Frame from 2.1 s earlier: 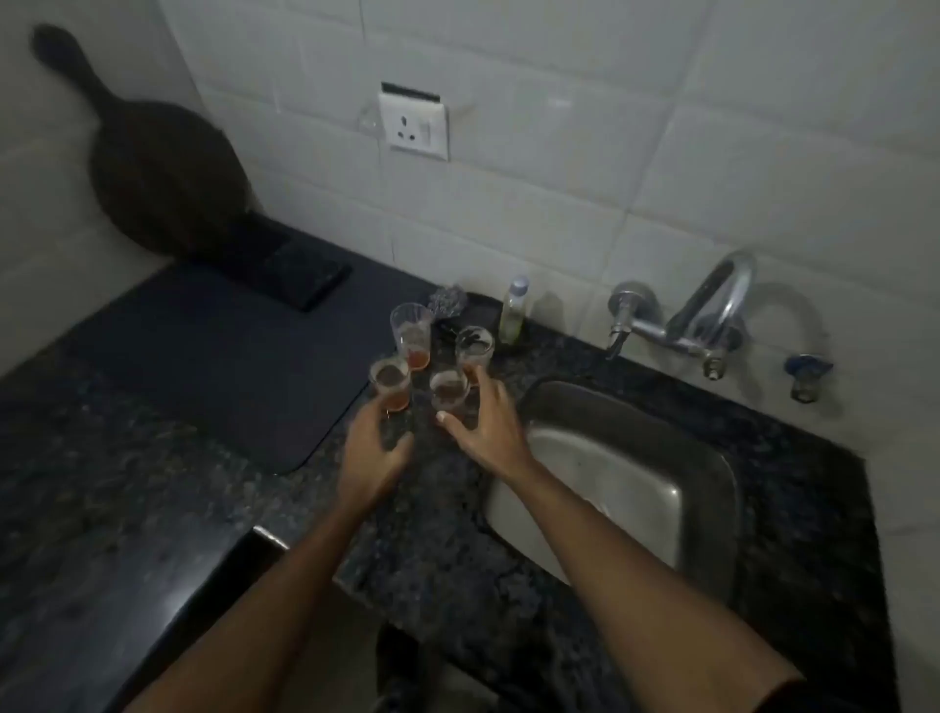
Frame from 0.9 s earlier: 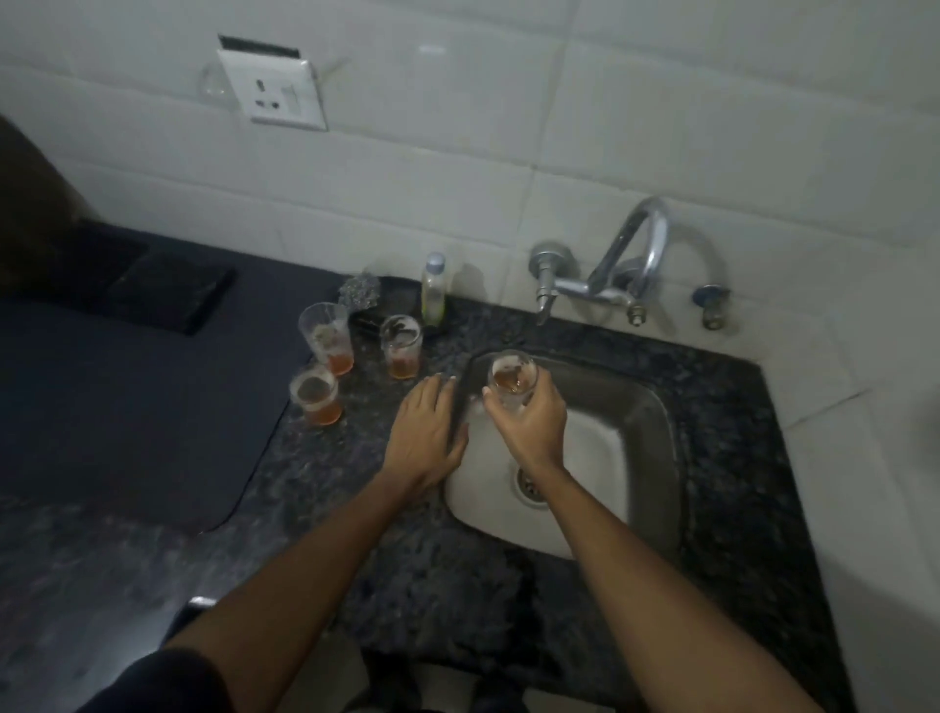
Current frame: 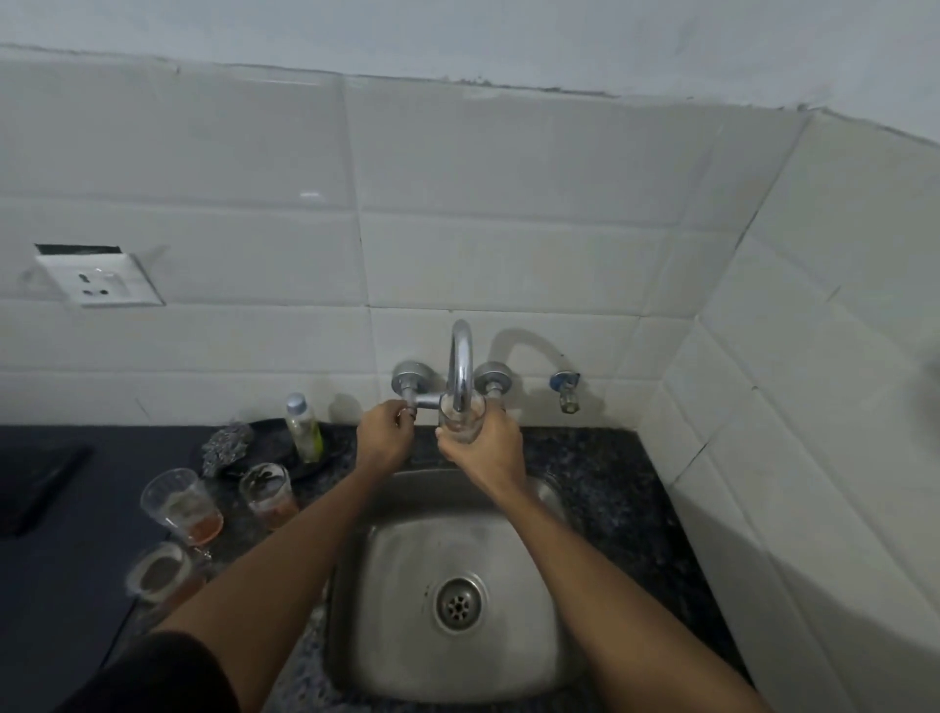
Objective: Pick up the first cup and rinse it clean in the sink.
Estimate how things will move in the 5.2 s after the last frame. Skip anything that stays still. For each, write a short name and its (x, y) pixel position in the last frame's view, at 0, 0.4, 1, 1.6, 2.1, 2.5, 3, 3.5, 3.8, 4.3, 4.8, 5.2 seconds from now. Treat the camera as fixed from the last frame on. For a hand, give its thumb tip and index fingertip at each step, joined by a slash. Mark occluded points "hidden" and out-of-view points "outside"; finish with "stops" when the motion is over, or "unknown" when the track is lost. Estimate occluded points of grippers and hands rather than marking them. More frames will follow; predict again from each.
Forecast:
small clear glass cup: (461, 419) (460, 421) (447, 444) (448, 440) (450, 444) (450, 445) (442, 441) (447, 437) (453, 438) (454, 442) (449, 455) (436, 442)
left hand: (404, 414)/(408, 430) (398, 414)/(405, 429) (443, 429)/(467, 431) (434, 416)/(463, 429) (444, 415)/(466, 432) (443, 421)/(459, 433) (441, 411)/(454, 426) (437, 418)/(455, 426) (445, 405)/(467, 425) (447, 420)/(468, 430) (446, 423)/(444, 434) (443, 421)/(407, 414)
right hand: (438, 433)/(464, 414) (436, 434)/(463, 415) (436, 471)/(455, 424) (461, 468)/(448, 452) (458, 469)/(443, 444) (457, 472)/(448, 452) (445, 449)/(441, 449) (435, 455)/(441, 447) (444, 464)/(438, 447) (443, 438)/(430, 438) (461, 442)/(445, 449) (482, 457)/(470, 461)

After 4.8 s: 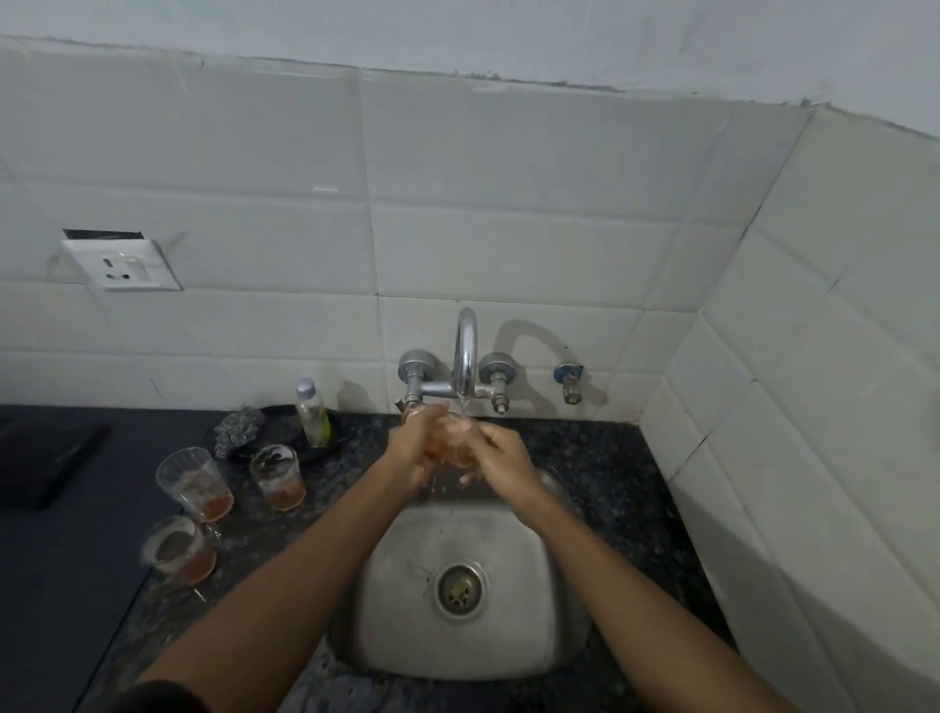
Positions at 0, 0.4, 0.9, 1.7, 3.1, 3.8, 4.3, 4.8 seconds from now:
left hand: (451, 408)/(448, 420) (448, 406)/(413, 400) (447, 394)/(425, 396) (443, 400)/(473, 420) (451, 395)/(478, 420) (454, 394)/(472, 412) (453, 395)/(473, 404) (459, 400)/(459, 385)
right hand: (465, 426)/(449, 433) (485, 443)/(473, 446) (475, 446)/(459, 414) (462, 443)/(457, 421) (462, 433)/(453, 418) (463, 428)/(462, 406) (470, 420)/(465, 419) (461, 432)/(450, 439)

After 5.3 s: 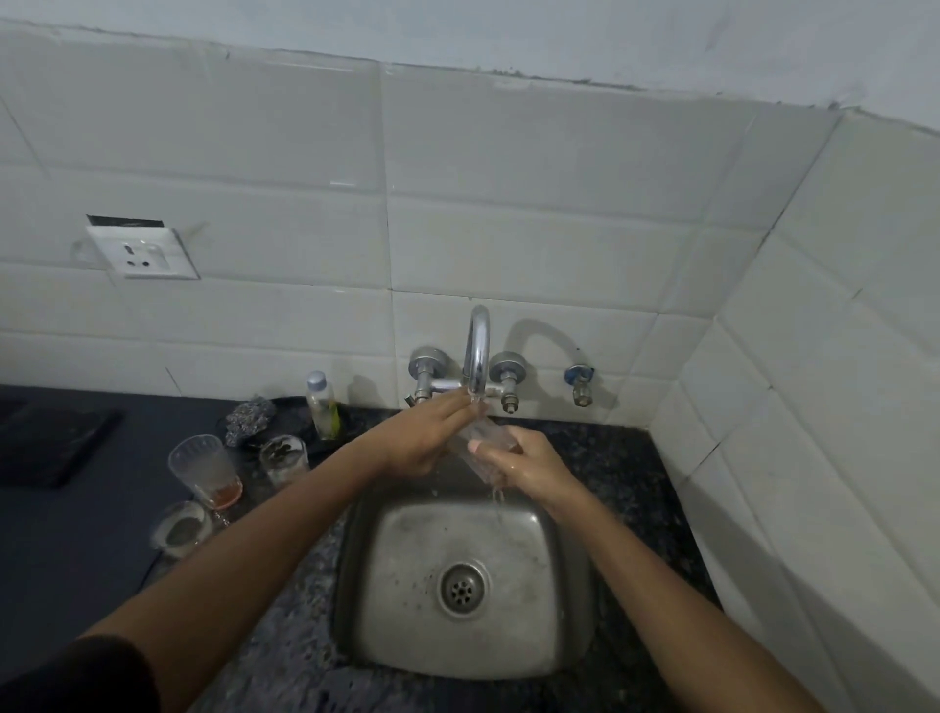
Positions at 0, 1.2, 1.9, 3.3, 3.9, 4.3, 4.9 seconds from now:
small clear glass cup: (485, 447) (483, 432) (479, 434) (477, 430) (463, 439) (466, 429) (462, 444)
left hand: (450, 449)/(481, 397) (461, 443)/(479, 404) (453, 444)/(475, 403) (464, 442)/(471, 412) (462, 414)/(483, 421) (454, 418)/(477, 426) (458, 426)/(476, 434)
right hand: (472, 440)/(477, 440) (460, 451)/(485, 414) (453, 458)/(480, 418) (457, 445)/(483, 407) (479, 464)/(463, 407) (463, 448)/(467, 447) (473, 458)/(464, 456)

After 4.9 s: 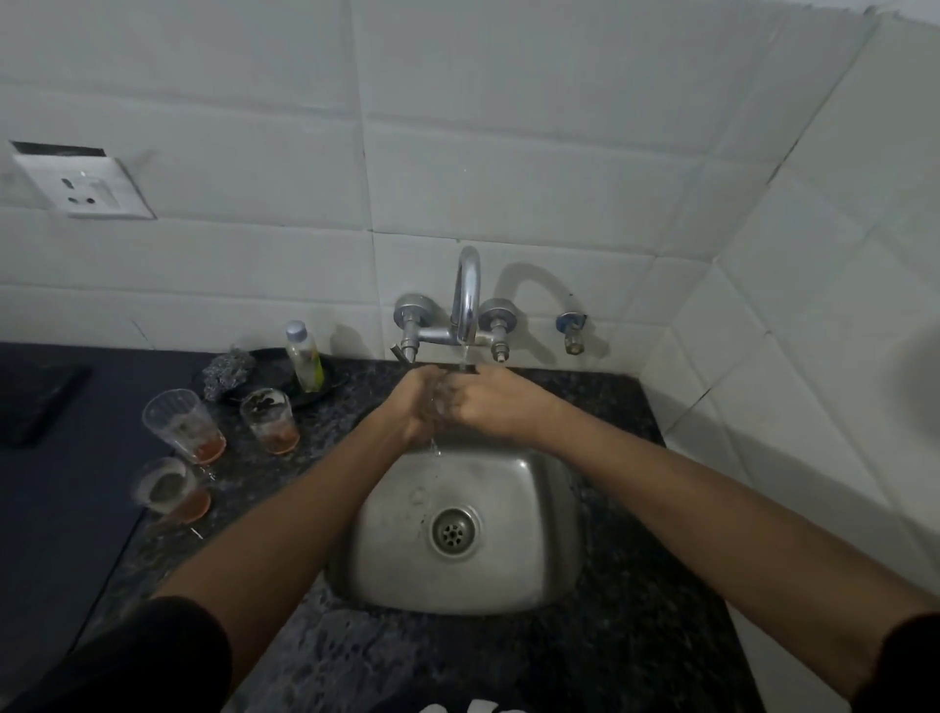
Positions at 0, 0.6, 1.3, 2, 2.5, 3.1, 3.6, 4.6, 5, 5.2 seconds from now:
left hand: (448, 376)/(466, 384) (447, 373)/(476, 376) (444, 370)/(455, 371) (447, 369)/(464, 375) (456, 368)/(472, 378) (444, 366)/(472, 373) (436, 364)/(441, 370) (411, 349)/(397, 357) (408, 351)/(403, 360) (413, 358)/(404, 360)
right hand: (464, 408)/(454, 406) (437, 410)/(452, 392) (445, 403)/(452, 393) (450, 405)/(454, 376) (478, 401)/(470, 406) (454, 405)/(447, 384) (435, 406)/(452, 388) (429, 449)/(450, 401) (432, 431)/(457, 384) (438, 422)/(463, 376)

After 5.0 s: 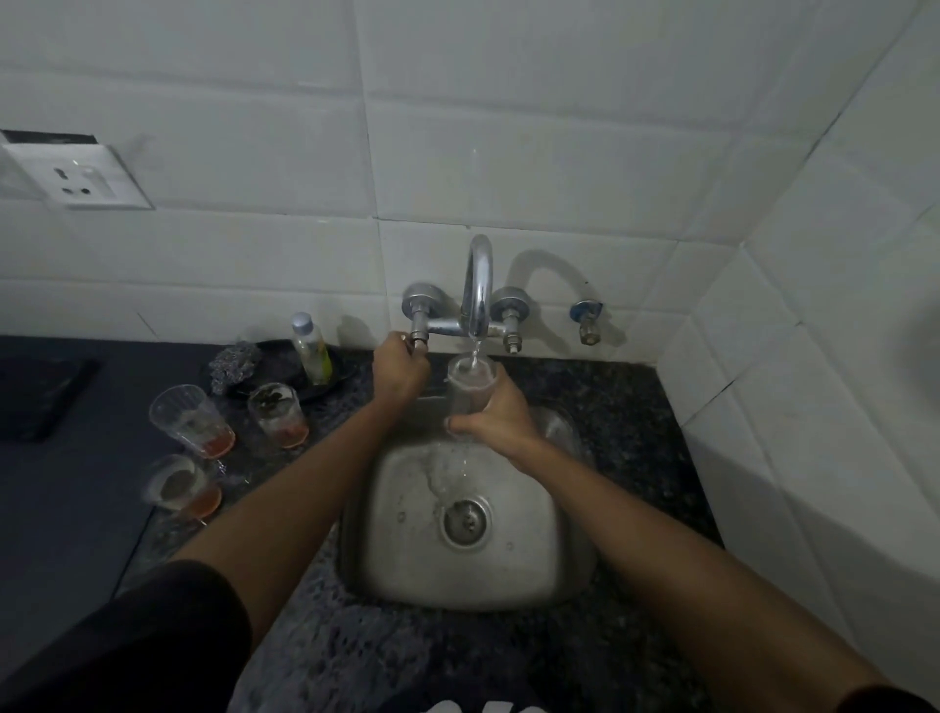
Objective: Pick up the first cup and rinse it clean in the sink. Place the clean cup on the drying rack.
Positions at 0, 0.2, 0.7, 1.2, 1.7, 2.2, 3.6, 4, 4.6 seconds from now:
small clear glass cup: (470, 388) (479, 382) (481, 378) (486, 380) (491, 387) (480, 417) outside outside outside
left hand: (417, 343)/(412, 352) (422, 350)/(413, 352) (424, 354)/(418, 352) (431, 394)/(415, 385) (437, 413)/(417, 397) (416, 427)/(395, 398) outside stops
right hand: (443, 427)/(469, 378) (449, 418)/(475, 370) (451, 411)/(478, 369) (459, 416)/(486, 374) (460, 419)/(491, 381) (451, 453)/(480, 415) outside outside outside

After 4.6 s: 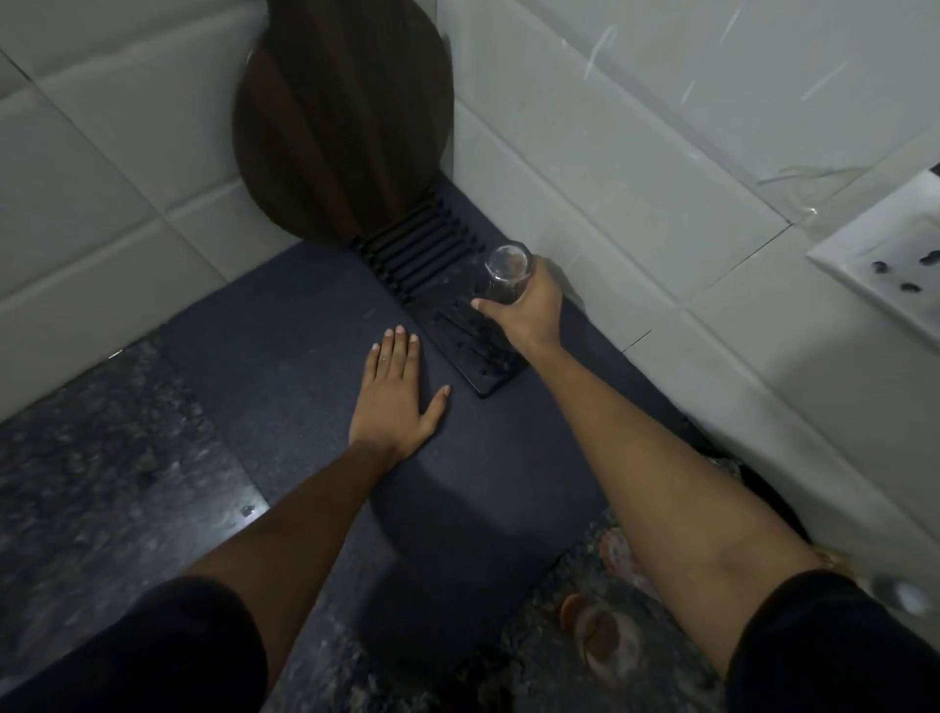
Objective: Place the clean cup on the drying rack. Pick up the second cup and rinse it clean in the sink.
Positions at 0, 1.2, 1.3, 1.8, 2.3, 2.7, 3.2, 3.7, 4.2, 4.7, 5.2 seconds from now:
small clear glass cup: (599, 634) (602, 630) (600, 621) (652, 686) outside outside outside outside outside outside outside
left hand: (444, 385)/(410, 337) (548, 684)/(527, 605) (550, 689)/(528, 607) outside/(565, 656) outside outside outside outside outside outside outside
right hand: (470, 307)/(509, 274) (606, 689)/(657, 636) (583, 689)/(642, 637) outside outside outside outside outside outside outside outside

